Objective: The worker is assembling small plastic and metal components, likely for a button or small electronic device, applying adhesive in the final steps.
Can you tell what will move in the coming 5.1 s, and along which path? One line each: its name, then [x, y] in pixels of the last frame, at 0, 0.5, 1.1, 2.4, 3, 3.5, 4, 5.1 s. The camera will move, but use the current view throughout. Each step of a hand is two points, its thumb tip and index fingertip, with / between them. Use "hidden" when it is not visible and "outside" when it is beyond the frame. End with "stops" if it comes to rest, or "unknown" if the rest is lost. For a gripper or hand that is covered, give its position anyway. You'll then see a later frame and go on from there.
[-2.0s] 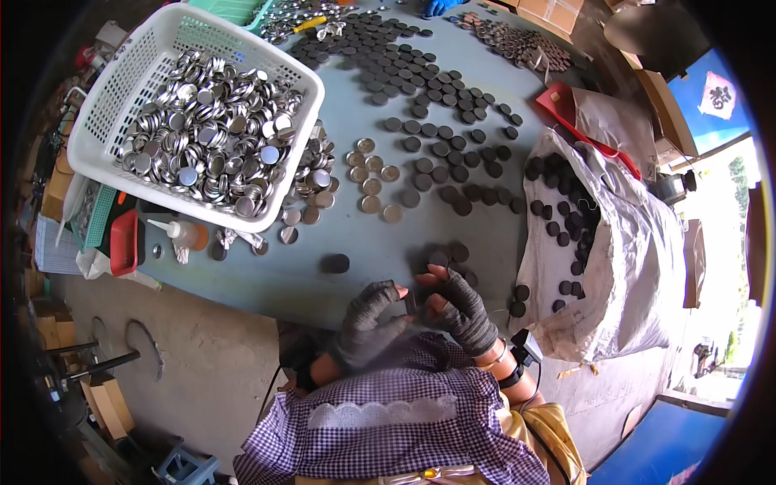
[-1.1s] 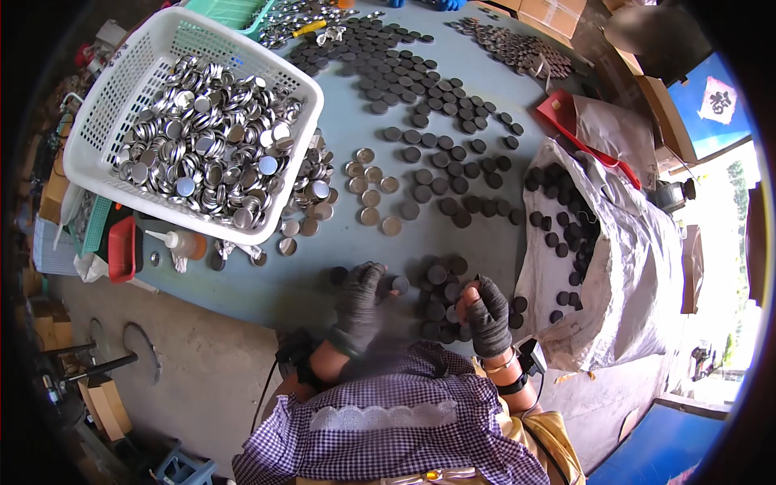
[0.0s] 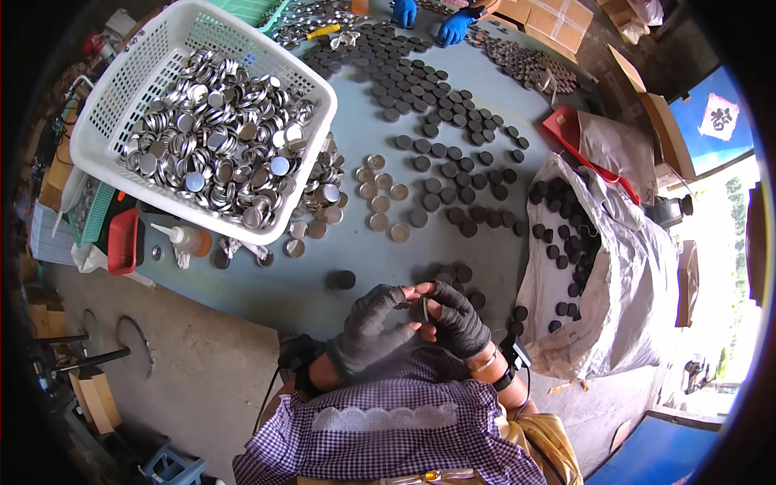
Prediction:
black disc: [424, 310] [407, 298] [402, 233] [419, 218] [419, 218] hidden hidden hidden
black disc: hidden hidden hidden [432, 298] [406, 290] [387, 229] hidden [420, 219]
left hand: [415, 325]/[412, 290] [404, 314]/[392, 279] [388, 295]/[376, 271] [431, 313]/[425, 280] [406, 304]/[398, 276] [377, 288]/[363, 262] [413, 317]/[412, 298] [404, 314]/[397, 285]
right hand: [436, 306]/[420, 290] [434, 299]/[431, 281] [405, 249]/[406, 227] [446, 295]/[434, 280] [427, 299]/[427, 273] [387, 248]/[385, 227] [401, 257]/[400, 238] [425, 295]/[420, 270]

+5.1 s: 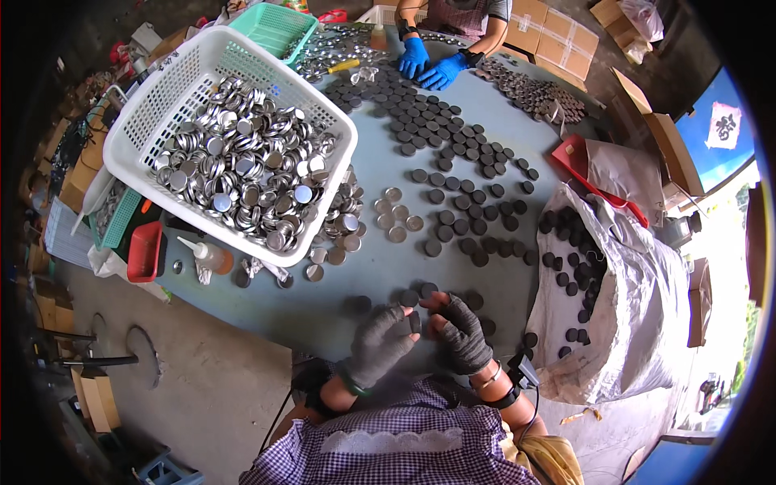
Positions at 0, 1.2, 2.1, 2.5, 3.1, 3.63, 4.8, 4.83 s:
black disc: [415, 321] [426, 226] [420, 233] stops
black disc: hidden hidden hidden hidden [423, 323] [408, 263] [404, 249] [404, 249]
left hand: [416, 337]/[410, 308] [396, 313]/[389, 293] [424, 326]/[421, 297] [435, 345]/[442, 324] [423, 338]/[419, 314] [400, 315]/[392, 289] [443, 328]/[453, 302] [443, 329]/[451, 303]
right hand: [437, 319]/[433, 296] [427, 240]/[427, 229] [479, 328]/[483, 313] [475, 328]/[478, 311] [445, 334]/[443, 311] [409, 278]/[409, 261] [462, 315]/[465, 300] [460, 316]/[461, 302]

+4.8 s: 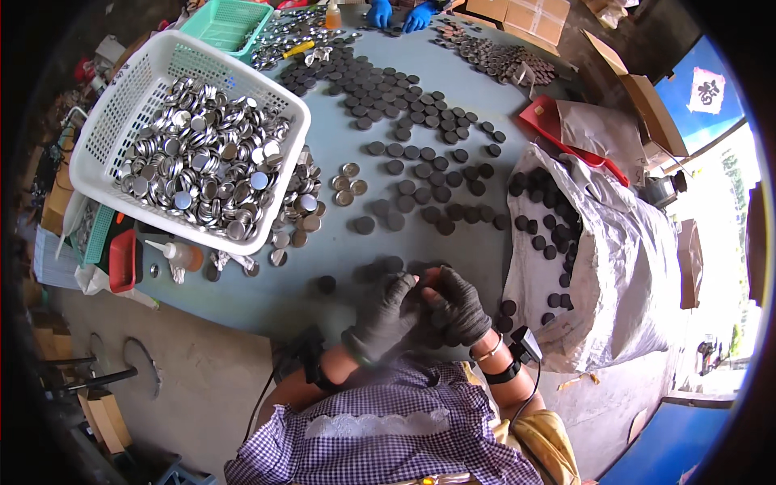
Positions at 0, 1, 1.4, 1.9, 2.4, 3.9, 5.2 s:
black disc: [417, 289] [397, 300] [399, 298] [389, 296] [372, 278] [380, 208] hidden
black disc: hidden hidden hidden hidden hidden [437, 284] [369, 211]
left hand: [412, 304]/[416, 276] [400, 312]/[391, 280] [395, 311]/[393, 283] [390, 309]/[377, 276] [375, 296]/[359, 262] [428, 292]/[434, 264] [363, 274]/[339, 239]
right hand: [428, 289]/[428, 274] [412, 301]/[402, 295] [398, 307]/[403, 294] [416, 296]/[412, 279] [381, 288]/[378, 270] [448, 279]/[449, 265] [366, 230]/[365, 212]

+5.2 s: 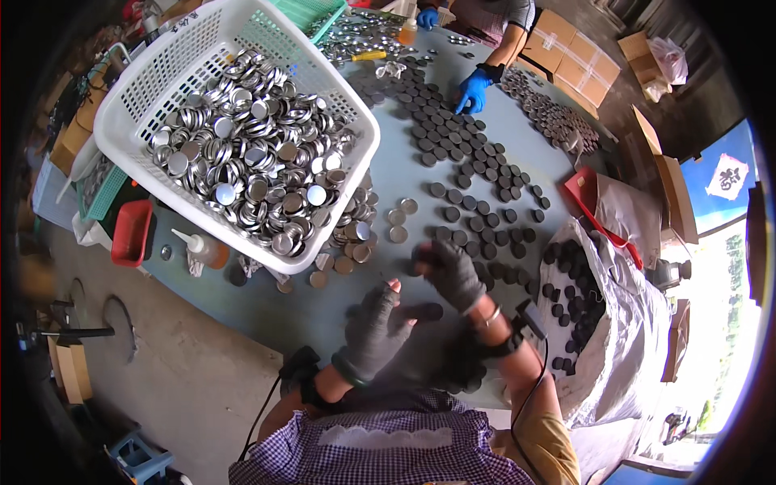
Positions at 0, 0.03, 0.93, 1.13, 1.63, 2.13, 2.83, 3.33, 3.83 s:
thick black disc: [363, 316] [363, 316] [363, 316] [363, 316] [363, 316] [363, 316] [362, 316] [362, 316] [387, 331]
black disc: hidden hidden hidden [470, 319] [458, 334] [441, 330] [408, 231] [418, 249] [418, 249]
left hand: [407, 316]/[397, 281] [407, 316]/[395, 279] [455, 333]/[462, 319] [463, 328]/[477, 320] [454, 346]/[460, 322] [432, 340]/[441, 318] [385, 321]/[380, 296] [371, 316]/[366, 294] [394, 347]/[388, 317]
right hand: [415, 271]/[418, 253] [417, 254]/[420, 240] [502, 312]/[509, 297] [508, 344]/[515, 334] [484, 342]/[488, 323] [460, 338]/[456, 318] [400, 244]/[402, 231] [472, 314]/[477, 298] [435, 358]/[435, 343]

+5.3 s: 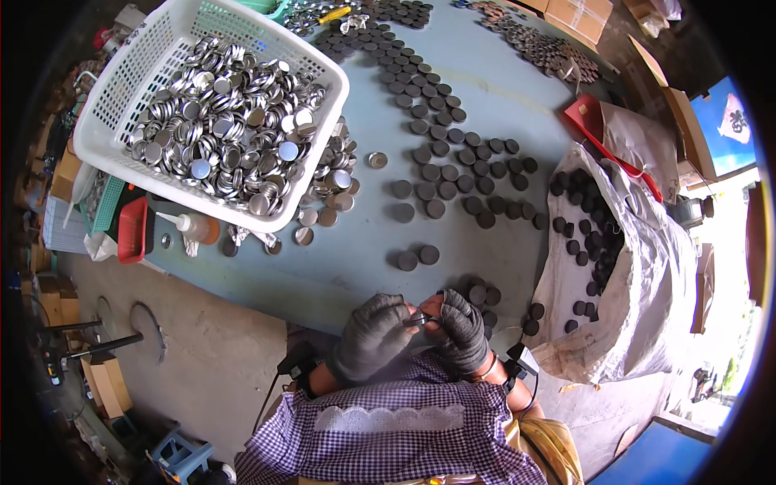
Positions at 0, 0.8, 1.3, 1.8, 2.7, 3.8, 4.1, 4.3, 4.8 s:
thick black disc: [418, 319] [418, 315] [407, 308] [399, 288] hidden hidden hidden hidden hidden
left hand: [418, 327]/[415, 309] [420, 333]/[415, 296] [406, 319]/[402, 290] [400, 304]/[394, 276] [375, 291]/[363, 268] [430, 257]/[410, 195] [436, 245]/[418, 181] [443, 224]/[423, 162] [431, 290]/[433, 261]
right hand: [424, 327]/[425, 310] [430, 311]/[419, 306] [436, 307]/[430, 287] [408, 298]/[404, 276] [402, 182]/[399, 170] [501, 231]/[520, 205] [470, 240]/[498, 200] [481, 223]/[508, 187] [490, 282]/[495, 266]

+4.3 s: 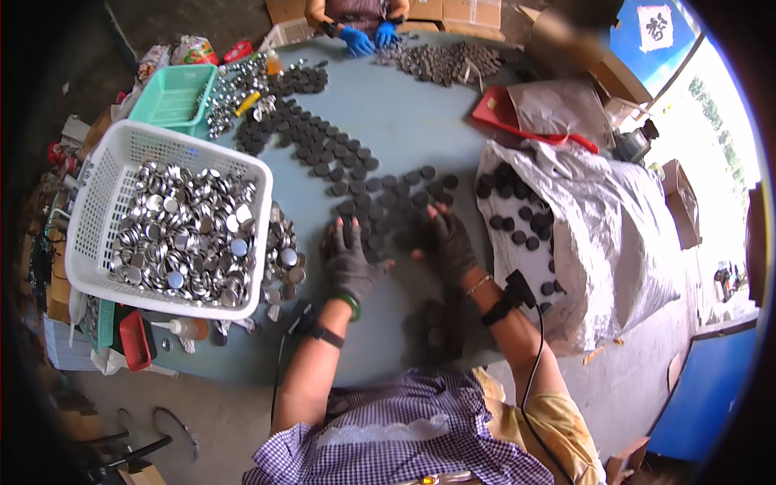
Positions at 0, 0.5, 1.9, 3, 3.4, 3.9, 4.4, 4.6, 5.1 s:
bunch of black discs: [390, 211] [390, 219] [389, 206] [346, 100] [343, 106] stops
handful of black discs: [550, 287] [550, 287] hidden hidden hidden hidden [537, 251] [558, 309] [578, 304]
left hand: [389, 265]/[351, 219] [394, 326]/[383, 301] [368, 225]/[362, 206] [363, 133]/[333, 119] [360, 149]/[329, 132] [380, 175]/[357, 160] [376, 177]/[372, 173] [434, 192]/[430, 173] [438, 186]/[441, 181]
right hand: [420, 252]/[432, 212] [449, 299]/[449, 284] [419, 235]/[430, 192] [368, 141]/[380, 108] [393, 138]/[411, 111] [375, 137]/[393, 121] [496, 257]/[515, 244] [521, 294]/[547, 288] [514, 295]/[528, 295]

